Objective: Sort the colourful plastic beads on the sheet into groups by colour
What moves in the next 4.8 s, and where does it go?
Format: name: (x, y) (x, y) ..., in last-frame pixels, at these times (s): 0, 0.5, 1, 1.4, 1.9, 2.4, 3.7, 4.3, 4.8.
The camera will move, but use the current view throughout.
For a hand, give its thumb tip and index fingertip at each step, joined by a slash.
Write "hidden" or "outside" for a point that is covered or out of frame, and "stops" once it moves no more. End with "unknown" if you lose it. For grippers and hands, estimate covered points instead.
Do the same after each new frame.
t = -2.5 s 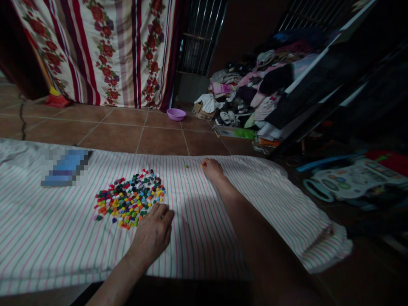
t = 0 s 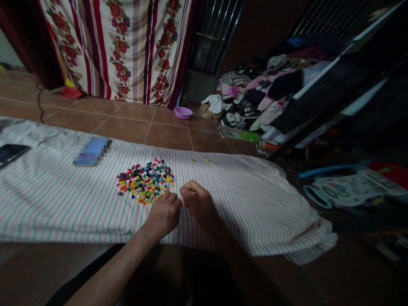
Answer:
dark blue bead: hidden hidden hidden (172, 176) (182, 176) (218, 166) (221, 163) stops
right hand: (178, 189)/(183, 199) (180, 180)/(177, 179) (176, 178)/(172, 176) (175, 179)/(172, 176) (182, 179)/(182, 176) (219, 168)/(219, 166) (224, 164)/(219, 163) (225, 165)/(221, 163) (203, 162)/(199, 159)

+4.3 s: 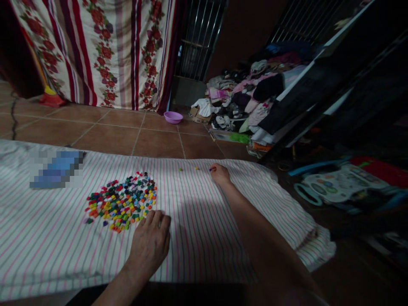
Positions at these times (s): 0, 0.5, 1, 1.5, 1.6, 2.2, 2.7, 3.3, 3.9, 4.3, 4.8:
light blue bead: hidden hidden hidden hidden (152, 192) (172, 187) (226, 177) (226, 169) stops
left hand: (164, 227)/(167, 224) (161, 235)/(166, 231) (156, 247)/(163, 238) (155, 246)/(162, 237) (155, 245)/(162, 235) (159, 240)/(165, 238) (164, 232)/(168, 230) (165, 231)/(170, 227) (164, 231)/(169, 227) (164, 233)/(169, 231) (158, 247)/(164, 240)
right hand: (215, 171)/(210, 169) (190, 171)/(186, 168) (162, 193)/(156, 192) (158, 196)/(154, 195) (156, 197)/(154, 196) (173, 190)/(171, 188) (227, 179)/(223, 176) (227, 173)/(224, 171) (229, 173)/(223, 169) (227, 172)/(223, 168) (166, 193)/(161, 191)

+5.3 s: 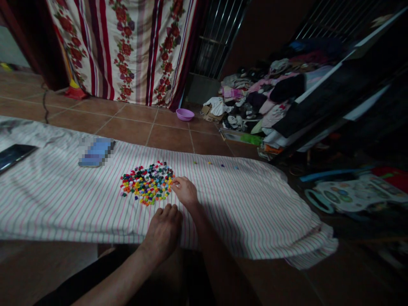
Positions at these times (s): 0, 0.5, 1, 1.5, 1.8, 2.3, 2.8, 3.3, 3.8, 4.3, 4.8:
orange bead: (172, 183) (190, 177) (199, 178) stops
right hand: (173, 185)/(171, 184) (191, 180)/(189, 180) (201, 180)/(198, 180) (201, 181)/(197, 181) (202, 181)/(199, 180) (193, 177)/(190, 175) (176, 179)/(172, 178) (176, 179)/(171, 178) (175, 178)/(170, 177) (171, 175)/(167, 174) (170, 174)/(168, 173)

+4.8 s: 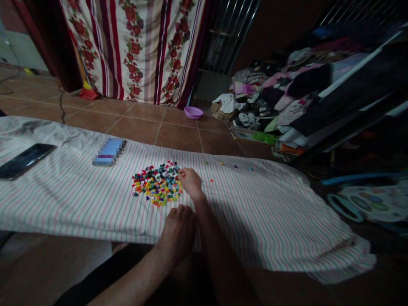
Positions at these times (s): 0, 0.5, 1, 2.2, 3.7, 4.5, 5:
dark green bead: (178, 173) (177, 170) (204, 169) (233, 184) stops
white bead: hidden hidden hidden hidden (175, 173) (181, 170) (230, 171)
right hand: (181, 175)/(179, 173) (178, 171)/(177, 172) (204, 172)/(202, 168) (236, 188)/(231, 184) (177, 175)/(175, 175) (181, 174)/(178, 170) (231, 175)/(227, 171)

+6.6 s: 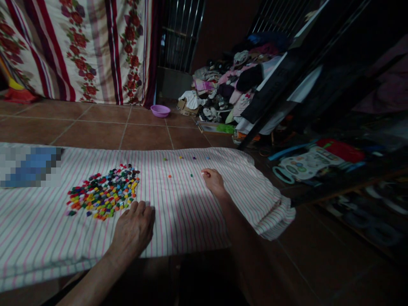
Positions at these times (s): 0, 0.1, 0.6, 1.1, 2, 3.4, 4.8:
left hand: (148, 214)/(149, 217) (148, 215)/(150, 217) (147, 215)/(150, 217) (146, 216)/(150, 218) (141, 230)/(147, 228) (133, 239)/(144, 222) (135, 237)/(145, 222)
right hand: (206, 175)/(201, 173) (206, 175)/(201, 172) (208, 175)/(203, 172) (209, 175)/(203, 172) (180, 182)/(175, 179) (129, 185)/(125, 185) (126, 184)/(122, 185)

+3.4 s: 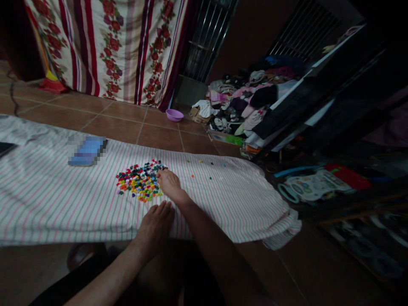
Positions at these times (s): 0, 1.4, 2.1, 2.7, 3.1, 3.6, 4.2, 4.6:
right hand: (161, 178)/(157, 178) (159, 177)/(154, 177) (159, 178)/(153, 176) (157, 184)/(154, 185) (155, 185)/(151, 185) (153, 185)/(151, 185) (156, 185)/(152, 188) (151, 189)/(150, 190)

